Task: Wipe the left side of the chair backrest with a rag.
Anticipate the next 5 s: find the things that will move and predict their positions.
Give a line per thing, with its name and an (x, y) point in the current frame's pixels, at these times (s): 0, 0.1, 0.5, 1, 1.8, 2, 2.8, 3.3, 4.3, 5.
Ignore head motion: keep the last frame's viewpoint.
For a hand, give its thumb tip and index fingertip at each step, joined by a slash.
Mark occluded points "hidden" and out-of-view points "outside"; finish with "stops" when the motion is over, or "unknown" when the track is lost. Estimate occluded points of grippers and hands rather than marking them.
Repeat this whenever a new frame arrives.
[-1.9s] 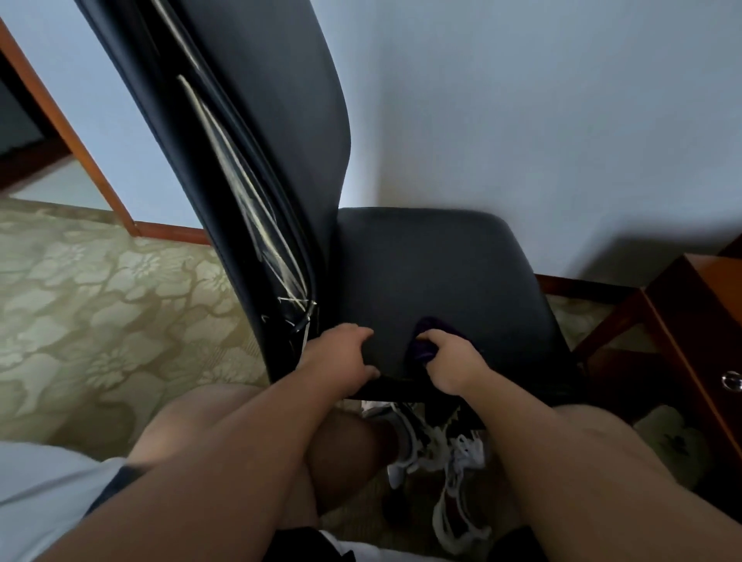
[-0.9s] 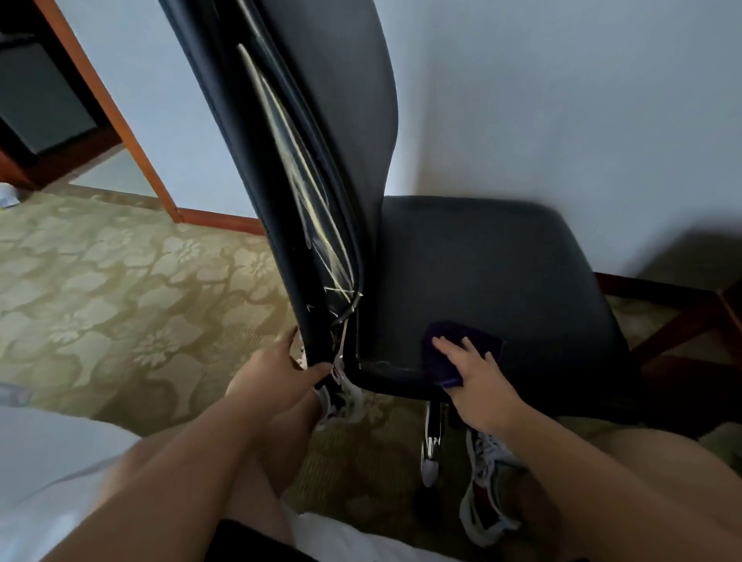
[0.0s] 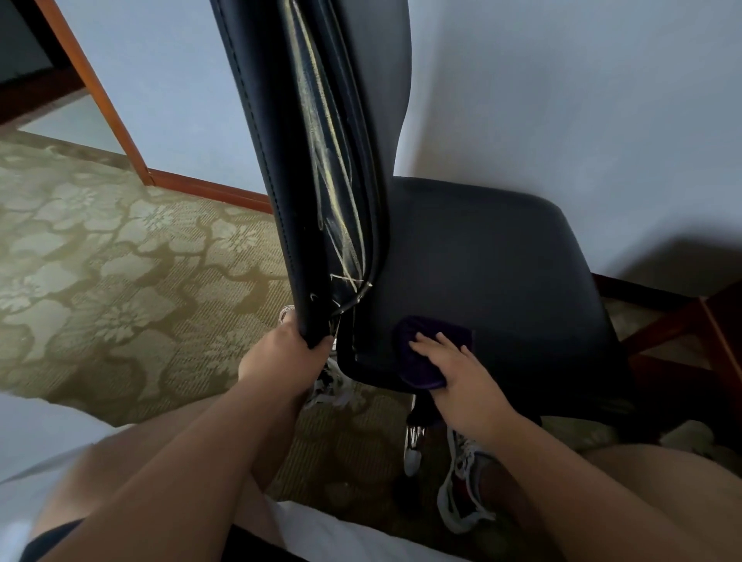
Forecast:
purple rag: (431, 350) (445, 353) (379, 347) (369, 348) (386, 368) (381, 364) (364, 350) (364, 339) (425, 347) (369, 321)
left hand: (328, 329)/(305, 325) (329, 331)/(306, 328) (326, 333)/(308, 325) (322, 331)/(309, 325) (322, 331)/(309, 324) (323, 329)/(308, 323) (321, 321)/(307, 315) (313, 318)/(306, 314) stops
right hand: (427, 379)/(407, 336) (442, 380)/(424, 340) (378, 372)/(357, 330) (366, 377)/(328, 343) (386, 374)/(355, 370) unknown

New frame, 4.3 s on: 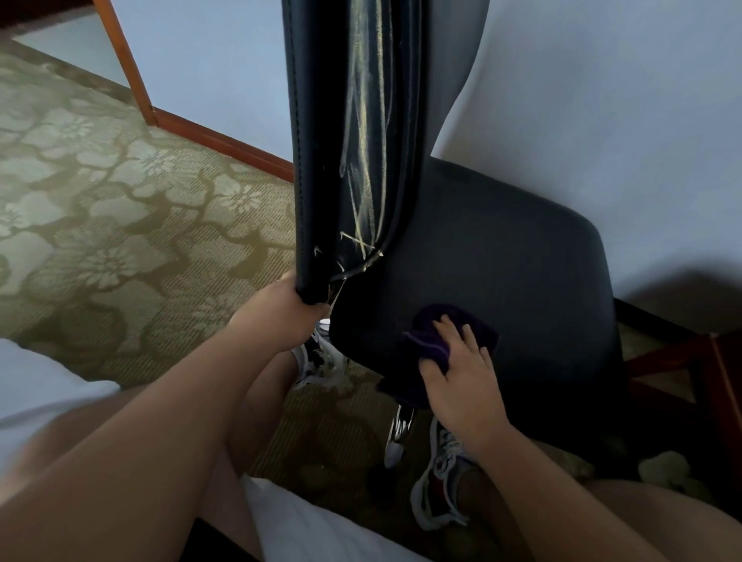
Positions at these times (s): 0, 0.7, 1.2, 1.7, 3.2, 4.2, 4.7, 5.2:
purple rag: (436, 348) (378, 311) (377, 319) (374, 315) (381, 318) (487, 363) (385, 315) (505, 353)
left hand: (325, 302)/(315, 292) (324, 297)/(314, 292) (325, 301)/(316, 296) (318, 298)/(312, 296) (326, 296)/(318, 300) (329, 306)/(313, 308) (325, 305)/(314, 303) (328, 306)/(308, 305)
right hand: (424, 355)/(436, 316) (347, 299)/(353, 270) (352, 311)/(346, 281) (351, 277)/(348, 253) (374, 243)/(379, 219) (467, 360)/(480, 335) (352, 319)/(361, 285) (481, 363)/(485, 330)

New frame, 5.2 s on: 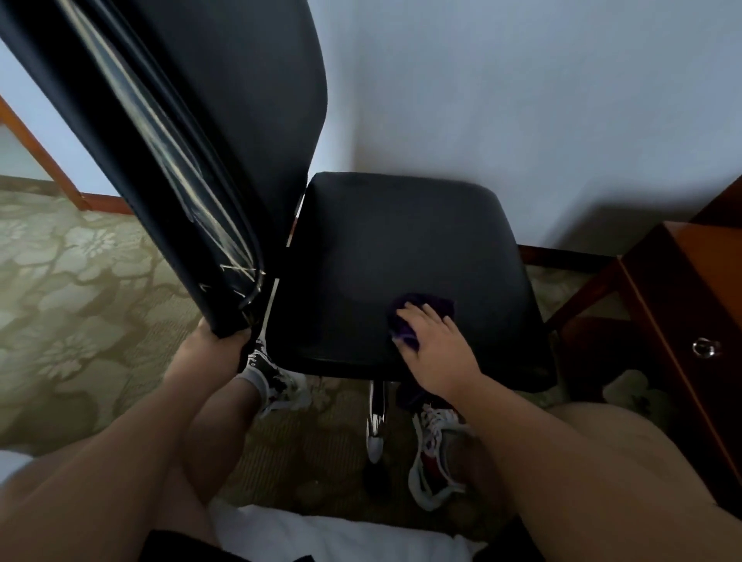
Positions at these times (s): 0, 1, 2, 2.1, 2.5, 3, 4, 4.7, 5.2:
purple rag: (417, 322) (492, 317) (305, 356) (298, 348) (294, 346) (285, 334) (292, 340) (284, 331) (282, 336)
left hand: (246, 325)/(233, 330) (256, 341)/(244, 347) (265, 363)/(257, 369) (263, 363)/(252, 367) (265, 354)/(251, 360) (265, 355)/(252, 358) (262, 350)/(248, 353) (257, 367)/(251, 359) (256, 368)/(251, 360)
right hand: (398, 337)/(398, 307) (464, 316)/(475, 291) (285, 335)/(284, 321) (279, 335)/(279, 323) (288, 331)/(285, 316) (285, 329)/(286, 317) (285, 325)/(293, 302) (267, 326)/(277, 320) (270, 332)/(279, 326)

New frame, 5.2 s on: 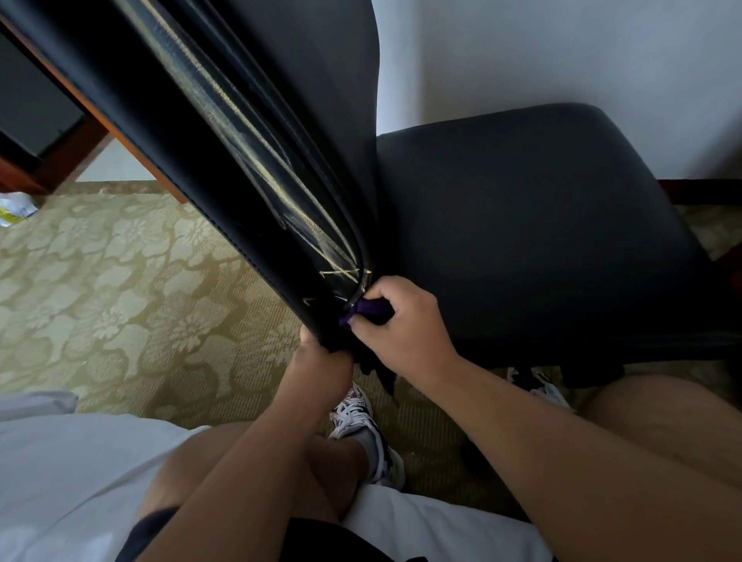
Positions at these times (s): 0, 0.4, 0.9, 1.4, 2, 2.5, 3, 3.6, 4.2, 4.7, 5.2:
purple rag: (369, 324) (373, 359) (366, 328) (362, 328) (358, 332) (362, 337) (361, 342) (361, 328) (374, 304) (360, 323) (356, 319)
right hand: (355, 320)/(365, 313) (361, 363)/(361, 351) (357, 329)/(361, 315) (346, 321)/(357, 318) (348, 318)/(353, 312) (351, 313)/(352, 307) (352, 341)/(352, 324) (345, 318)/(354, 282) (383, 296)/(378, 273) (366, 328)/(352, 305) (349, 323)/(356, 293)

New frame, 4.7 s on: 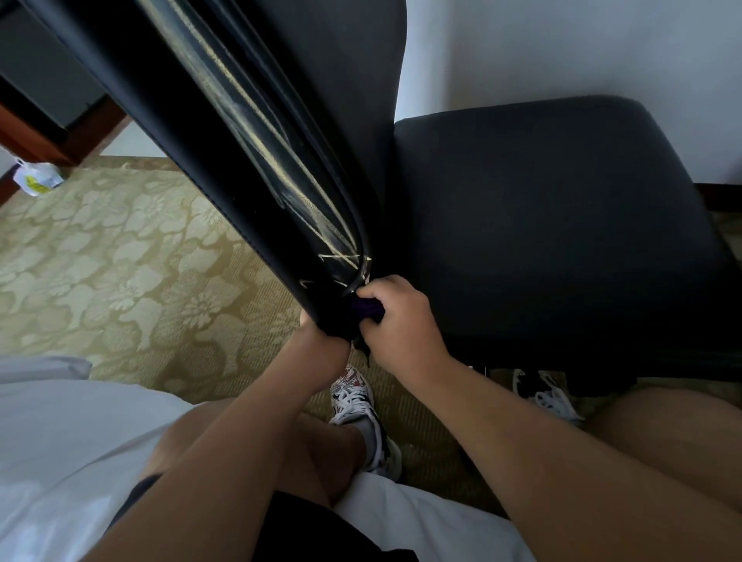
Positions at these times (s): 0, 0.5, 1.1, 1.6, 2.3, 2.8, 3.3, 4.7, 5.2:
purple rag: (364, 313) (359, 308) (365, 325) (393, 352) (419, 377) (407, 388) (419, 372) (446, 349) (433, 356)
black leather swivel chair: (398, 182) (396, 183) (398, 182) (405, 191) (428, 203) (437, 207) (439, 196) (437, 181) (435, 178)
left hand: (340, 344)/(335, 337) (339, 342)/(334, 323) (343, 346)/(339, 334) (345, 350)/(343, 317) (321, 328)/(322, 287) (370, 330)/(334, 332) (363, 271)/(339, 301) (353, 272)/(329, 291) (368, 261)/(315, 302)
right hand: (370, 318)/(357, 293) (352, 312)/(361, 282) (364, 346)/(361, 304) (397, 351)/(384, 319) (419, 376)/(398, 341) (419, 384)/(404, 348) (427, 359)/(428, 340) (458, 330)/(456, 296) (447, 345)/(441, 315)

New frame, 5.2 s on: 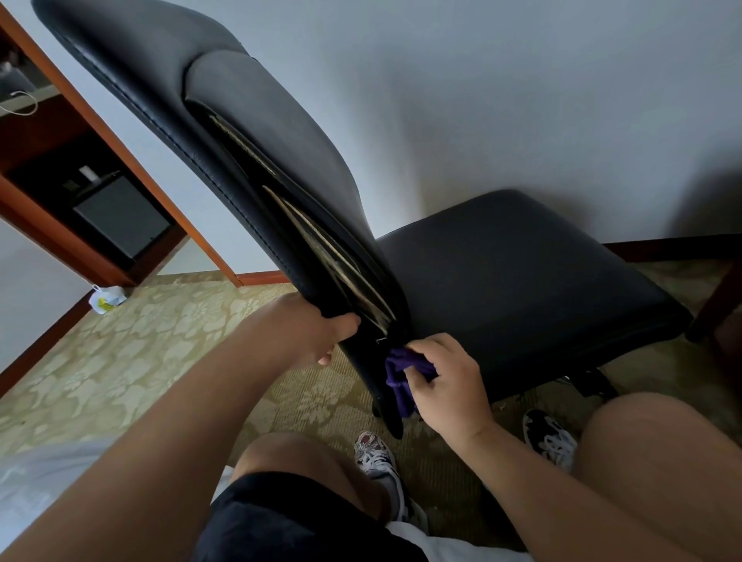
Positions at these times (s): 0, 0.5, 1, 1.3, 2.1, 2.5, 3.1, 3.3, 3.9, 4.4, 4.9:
purple rag: (406, 374) (401, 387) (385, 362) (393, 377) (395, 367) (400, 377) (400, 387) (387, 364) (412, 388) (410, 370) (399, 336)
left hand: (353, 313)/(327, 339) (354, 315)/(325, 343) (355, 315)/(327, 344) (335, 322)/(346, 305) (358, 314)/(330, 348) (361, 318)/(333, 349) (358, 315)/(331, 349) (343, 321)/(331, 320) (359, 317)/(332, 351) (351, 329)/(356, 317) (340, 340)/(354, 327)
right hand: (414, 366)/(407, 346) (398, 383)/(398, 367) (383, 356)/(387, 339) (393, 374)/(399, 352) (395, 363)/(399, 340) (399, 369)/(401, 341) (398, 369)/(403, 354) (383, 349)/(387, 335) (410, 379)/(408, 366) (407, 366)/(408, 351) (401, 313)/(402, 294)

